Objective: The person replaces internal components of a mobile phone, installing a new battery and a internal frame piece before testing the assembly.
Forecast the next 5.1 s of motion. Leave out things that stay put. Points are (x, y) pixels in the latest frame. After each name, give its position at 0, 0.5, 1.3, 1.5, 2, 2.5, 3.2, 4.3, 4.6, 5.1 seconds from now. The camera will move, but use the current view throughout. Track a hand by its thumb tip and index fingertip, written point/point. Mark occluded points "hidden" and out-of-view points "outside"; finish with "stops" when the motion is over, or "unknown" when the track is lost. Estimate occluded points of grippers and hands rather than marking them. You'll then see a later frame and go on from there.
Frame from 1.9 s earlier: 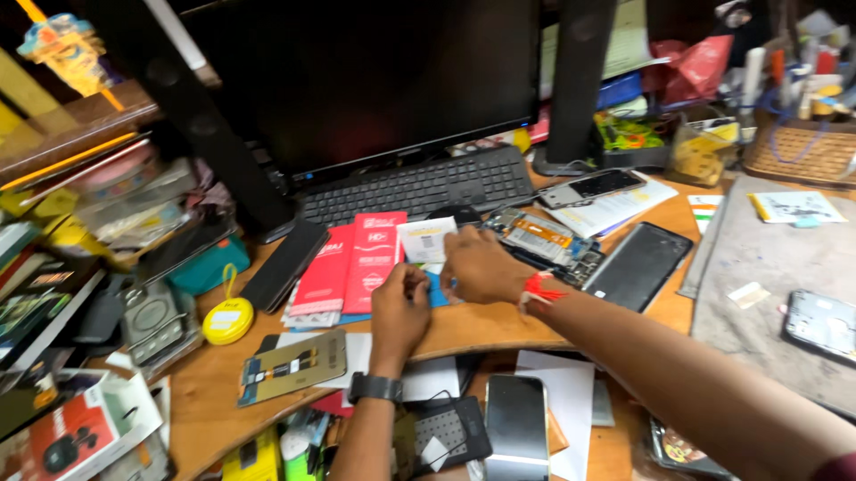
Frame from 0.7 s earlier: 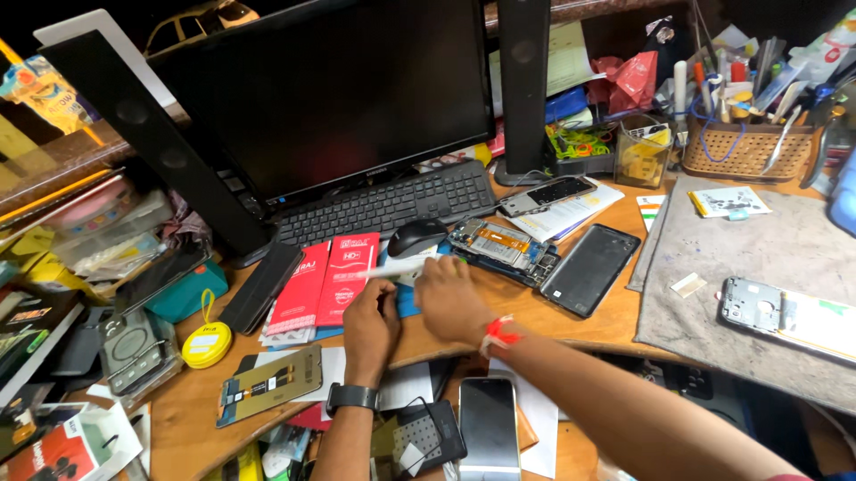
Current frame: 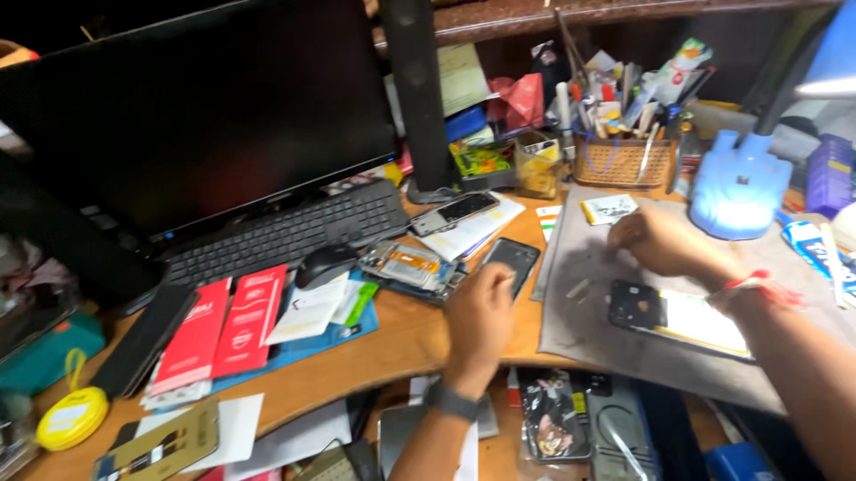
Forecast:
left hand: (504, 278)/(504, 273) (579, 263)/(579, 254) (421, 342)/(411, 339) (345, 345)/(341, 339) (328, 344)/(328, 330) (333, 338)/(335, 339) (325, 335)/(327, 330) (326, 366)/(326, 342) (330, 357)/(327, 341) (330, 350)/(325, 345)
right hand: (631, 244)/(616, 245) (603, 251)/(594, 258) (608, 240)/(625, 240) (610, 235)/(623, 237) (606, 237)/(621, 238) (608, 239)/(621, 240) (607, 237)/(621, 237) (604, 242)/(614, 240) (617, 232)/(627, 228) (744, 171)/(749, 172)

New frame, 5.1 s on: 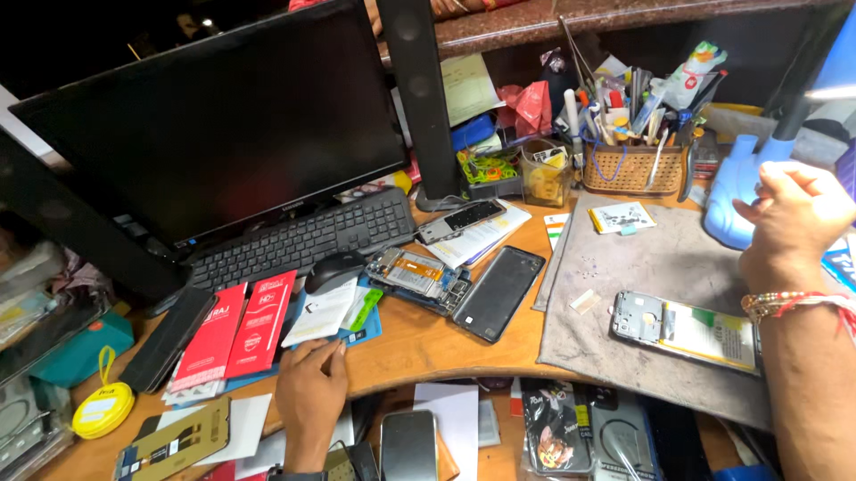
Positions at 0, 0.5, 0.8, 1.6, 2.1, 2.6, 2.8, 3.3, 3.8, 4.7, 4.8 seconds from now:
white paper packets with green strip: (325, 311) (325, 311) (325, 311) (325, 311) (325, 311) (325, 311) (325, 311) (332, 299) (308, 296) stops
right hand: (763, 172)/(769, 173) (653, 201)/(687, 146) (637, 211)/(662, 164) (646, 212)/(668, 183) (643, 210)/(665, 185) (638, 212)/(658, 189) (637, 213)/(654, 191) (614, 215)/(614, 202) (374, 340)/(374, 327) (354, 337)/(361, 332) (355, 336)/(361, 335)

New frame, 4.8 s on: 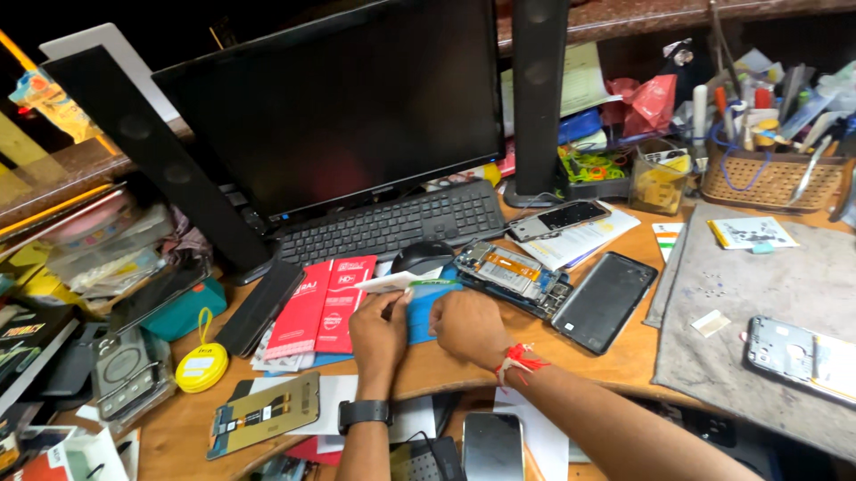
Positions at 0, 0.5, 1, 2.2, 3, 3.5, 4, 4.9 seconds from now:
white paper packets with green strip: (395, 282) (399, 286) (404, 290) (410, 308) stops
left hand: (406, 296)/(401, 293) (405, 301)/(401, 297) (414, 312)/(409, 304) (479, 352)/(471, 348) (489, 320)/(472, 294) (488, 321)/(470, 297) (507, 313)/(501, 297) (729, 328)/(710, 291)
right hand: (432, 330)/(438, 329) (471, 310)/(469, 312) outside outside (554, 305)/(556, 299) (556, 311)/(558, 297) (770, 460)/(797, 403) outside

